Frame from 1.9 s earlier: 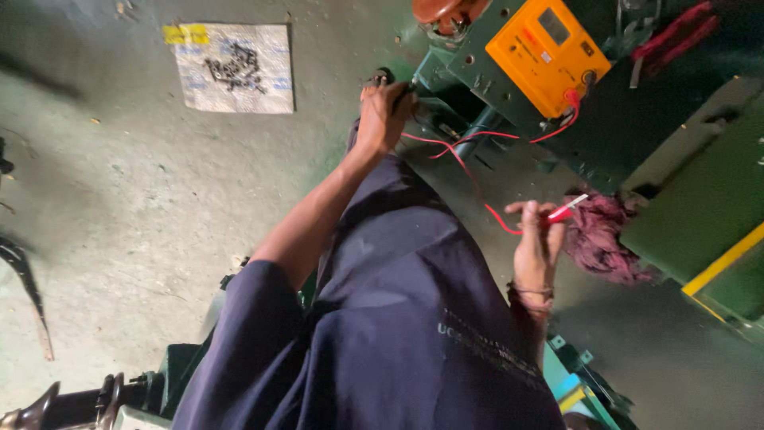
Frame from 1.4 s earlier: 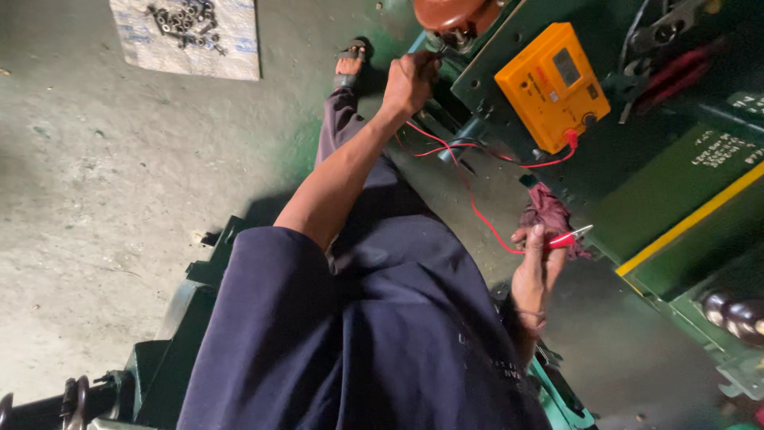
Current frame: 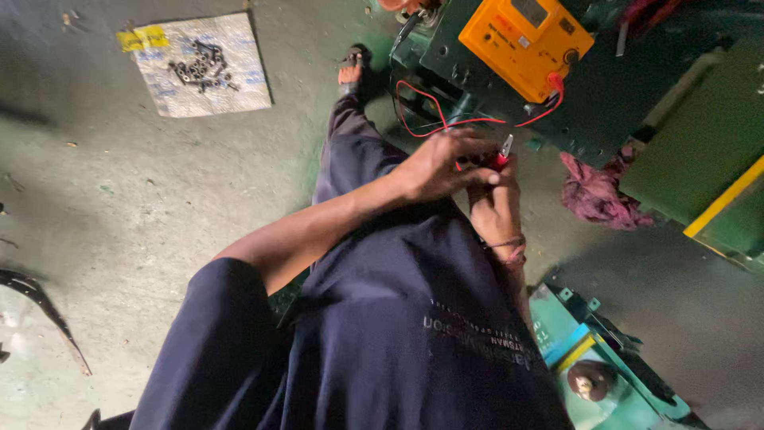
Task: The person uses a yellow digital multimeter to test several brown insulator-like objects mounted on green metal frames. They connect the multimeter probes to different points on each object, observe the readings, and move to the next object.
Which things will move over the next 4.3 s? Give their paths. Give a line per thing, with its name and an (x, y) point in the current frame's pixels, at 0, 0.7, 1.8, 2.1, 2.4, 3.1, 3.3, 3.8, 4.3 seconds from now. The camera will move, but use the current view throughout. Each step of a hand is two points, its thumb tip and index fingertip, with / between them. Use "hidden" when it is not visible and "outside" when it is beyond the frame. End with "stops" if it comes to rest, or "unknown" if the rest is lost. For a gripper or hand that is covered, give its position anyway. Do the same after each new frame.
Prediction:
red test lead with alligator clip: (501, 158) (341, 135) (380, 35) outside (429, 89) (564, 145) (608, 163) (351, 67) (353, 46)
left hand: (491, 175)/(493, 150) (345, 142)/(346, 137) outside outside/(399, 26) (430, 88)/(447, 82) (494, 99)/(497, 83) (502, 158)/(504, 137) (352, 63)/(363, 64) (353, 45)/(362, 44)
right hand: (473, 169)/(486, 152) (474, 220)/(486, 207) (465, 148)/(480, 138) (521, 126)/(529, 128) (432, 108)/(435, 87) outside/(761, 242) (629, 185)/(579, 182) (473, 115)/(482, 107) (509, 52)/(523, 57)

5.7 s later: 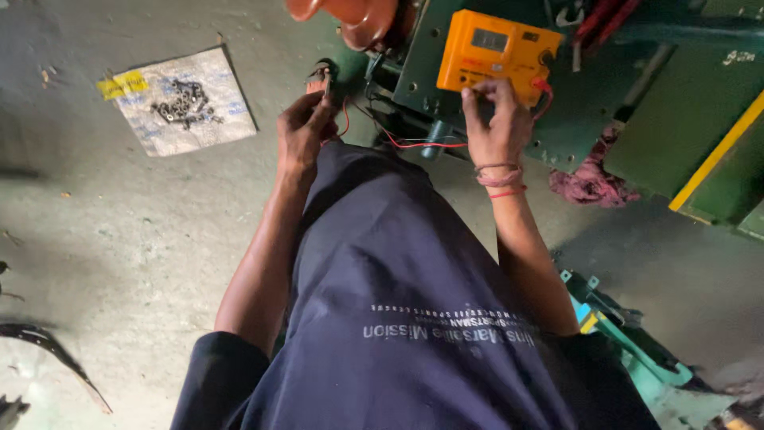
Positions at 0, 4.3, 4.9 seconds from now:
red test lead with alligator clip: (325, 99) outside (403, 3)
left hand: (329, 105)/(335, 100) outside (392, 15)/(404, 0)
right hand: (463, 99)/(480, 95) (474, 72)/(481, 79) outside

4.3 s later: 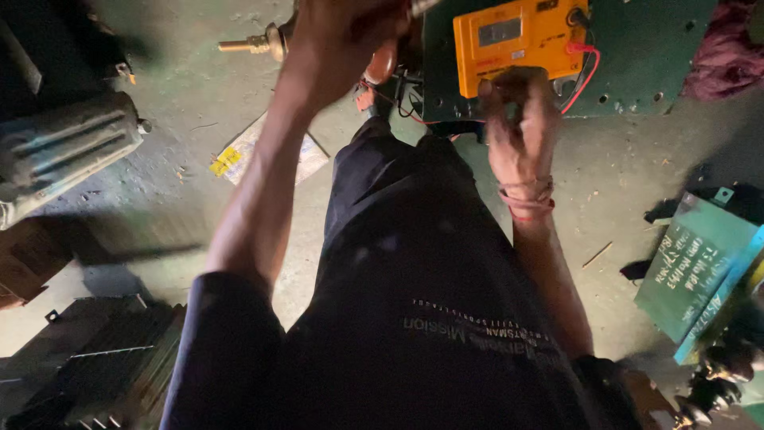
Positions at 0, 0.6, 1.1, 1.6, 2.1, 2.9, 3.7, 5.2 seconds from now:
red test lead with alligator clip: (406, 12) (385, 84) (385, 104) (389, 106) (401, 89) (387, 124) outside outside
left hand: (395, 16)/(404, 6) (378, 102)/(387, 76) (386, 121)/(381, 97) (381, 124)/(376, 93) (394, 107)/(403, 91) (386, 136)/(403, 125) outside outside
right hand: (486, 87)/(498, 86) (369, 86)/(377, 62) (397, 90)/(422, 79) (386, 106)/(411, 88) (476, 128)/(472, 123) (445, 145)/(445, 140) (490, 107)/(499, 103) (480, 95)/(489, 103)

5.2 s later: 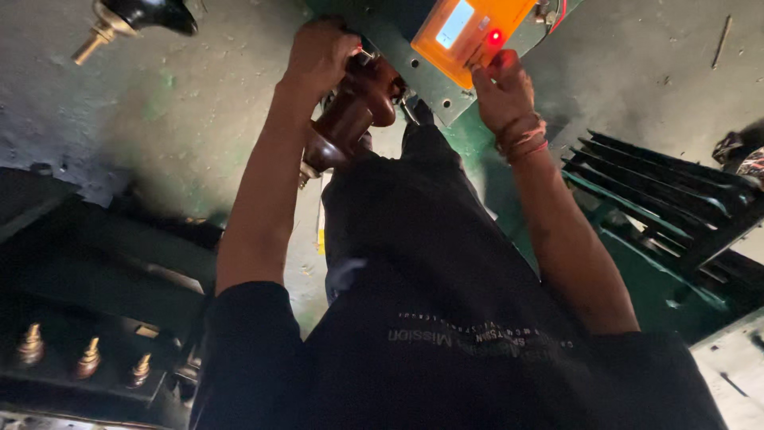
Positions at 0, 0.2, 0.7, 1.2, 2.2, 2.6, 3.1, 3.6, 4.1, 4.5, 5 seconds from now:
red test lead with alligator clip: (356, 53) (355, 50) (355, 50) (275, 86) (284, 179) (290, 170) (290, 168) (289, 168) (291, 169) stops
left hand: (348, 50)/(353, 48) (347, 46)/(358, 43) (339, 47)/(354, 42) (281, 94)/(284, 91) (300, 179)/(292, 175) (287, 171)/(291, 171) (284, 169)/(291, 170) (282, 169)/(288, 173) (284, 172)/(290, 174) (295, 176)/(293, 174) (290, 173)/(296, 173)
right hand: (475, 68)/(487, 64) (476, 69)/(489, 62) (475, 66)/(485, 59) (487, 64)/(489, 55) (489, 61)/(494, 60) (478, 67)/(494, 60) (478, 68)/(493, 60) (476, 67)/(494, 59) (479, 69)/(494, 61) (490, 65)/(496, 61) (484, 68)/(500, 60)

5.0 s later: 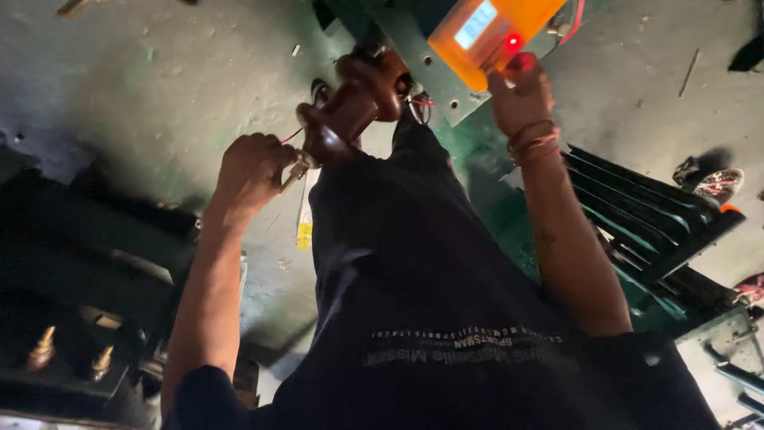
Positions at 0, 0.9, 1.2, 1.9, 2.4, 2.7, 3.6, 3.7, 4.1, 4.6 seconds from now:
red test lead with alligator clip: (294, 160) (287, 162) (275, 232) (659, 147) outside outside outside outside outside outside
left hand: (289, 161)/(295, 161) (284, 162)/(284, 160) (292, 218)/(282, 217) (635, 165)/(625, 163) (505, 94)/(505, 69) (513, 95)/(511, 65) (521, 86)/(513, 70) (517, 88)/(511, 73) (510, 81)/(497, 77) (523, 81)/(508, 77)
right hand: (491, 72)/(506, 66) (488, 69)/(504, 61) (516, 105)/(531, 96) (668, 154)/(668, 147) outside outside outside outside outside outside

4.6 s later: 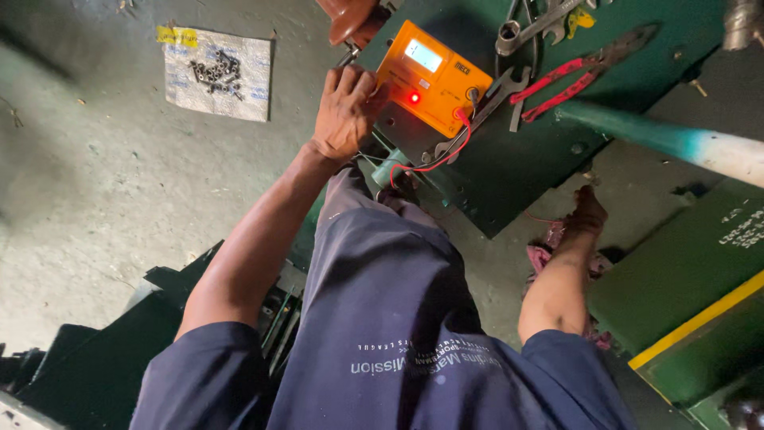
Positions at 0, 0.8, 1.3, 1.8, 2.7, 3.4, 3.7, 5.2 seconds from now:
yellow digital multimeter: (433, 79) (433, 79) (433, 79) (433, 79) (433, 79) (433, 79) (433, 79) (497, 421)
red test lead with alligator clip: (587, 189) (590, 190) (587, 190) (587, 191) (425, 309) (396, 273) (345, 180) (426, 365)
black test lead with alligator clip: (347, 57) (347, 57) (347, 57) (347, 57) (350, 67) (317, 139) (348, 177) (434, 363)
left hand: (385, 104)/(387, 83) (387, 104)/(389, 83) (385, 105)/(390, 80) (385, 105)/(388, 85) (358, 68)/(357, 78) (315, 117)/(327, 140) (350, 177)/(362, 190) (427, 365)/(426, 358)
right hand: (585, 179)/(575, 187) (590, 177)/(578, 192) (589, 179)/(581, 187) (589, 185)/(576, 194) (442, 291)/(438, 287) (398, 270)/(398, 262) (341, 187)/(355, 186) (455, 402)/outside

